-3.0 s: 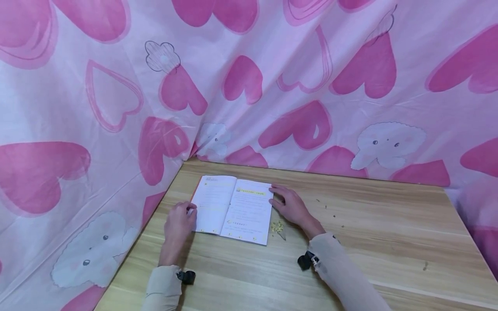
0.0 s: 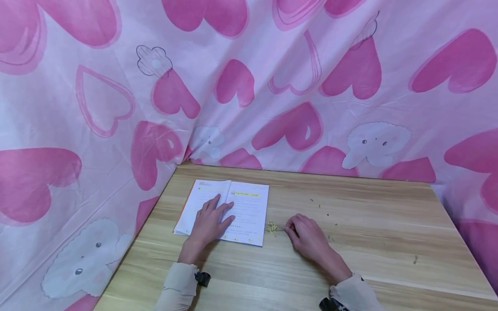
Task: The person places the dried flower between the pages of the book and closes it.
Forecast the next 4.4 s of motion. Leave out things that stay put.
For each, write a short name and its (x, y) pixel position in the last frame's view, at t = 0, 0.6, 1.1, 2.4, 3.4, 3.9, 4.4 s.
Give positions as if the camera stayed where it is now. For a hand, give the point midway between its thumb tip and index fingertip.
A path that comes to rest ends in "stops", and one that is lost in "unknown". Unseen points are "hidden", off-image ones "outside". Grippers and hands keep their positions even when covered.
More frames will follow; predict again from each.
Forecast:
yellow dried flower sprig: (273, 228) (275, 227) (263, 213) (242, 206) stops
left hand: (233, 212) (233, 212) (233, 212) (232, 211) (234, 214) (259, 234) (264, 229)
right hand: (288, 232) (287, 231) (276, 219) (255, 206) (265, 197) (265, 198) (268, 192)

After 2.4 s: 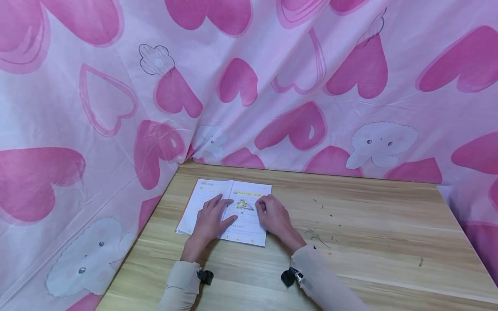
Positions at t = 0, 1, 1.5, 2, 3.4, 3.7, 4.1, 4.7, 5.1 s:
left hand: (235, 211) (237, 214) (262, 235) (266, 230) (220, 199) (203, 199) (197, 202) (203, 213) (212, 208)
right hand: (258, 207) (267, 197) (267, 198) (271, 192) (268, 197) stops

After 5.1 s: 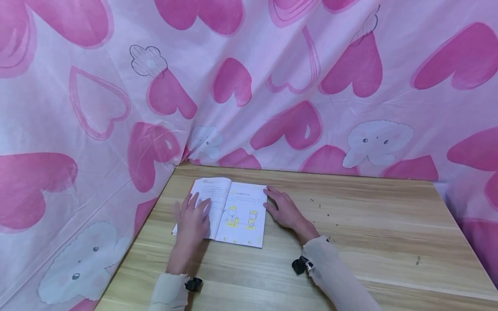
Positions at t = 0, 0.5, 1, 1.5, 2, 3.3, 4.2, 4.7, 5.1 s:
thin green dried sprig: hidden hidden hidden hidden (312, 234) (305, 232) (245, 197) (238, 203) (238, 203)
left hand: (208, 210) (238, 217) stops
right hand: (265, 198) (265, 198) (283, 193) (305, 219) (321, 246) (314, 238) (251, 205) (252, 201) (257, 198)

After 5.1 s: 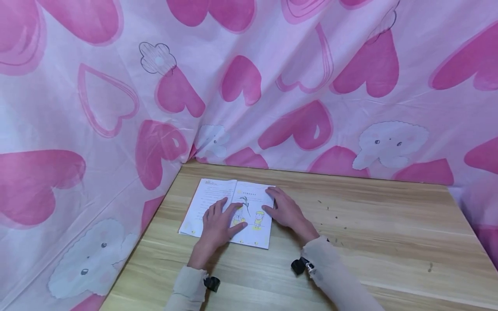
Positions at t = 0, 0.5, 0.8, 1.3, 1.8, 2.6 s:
book with orange cover: (229, 213) (229, 211) (229, 211) (231, 211) (231, 209) (250, 211)
left hand: (243, 214) (209, 209) (207, 210) (204, 209) (203, 206) (258, 220)

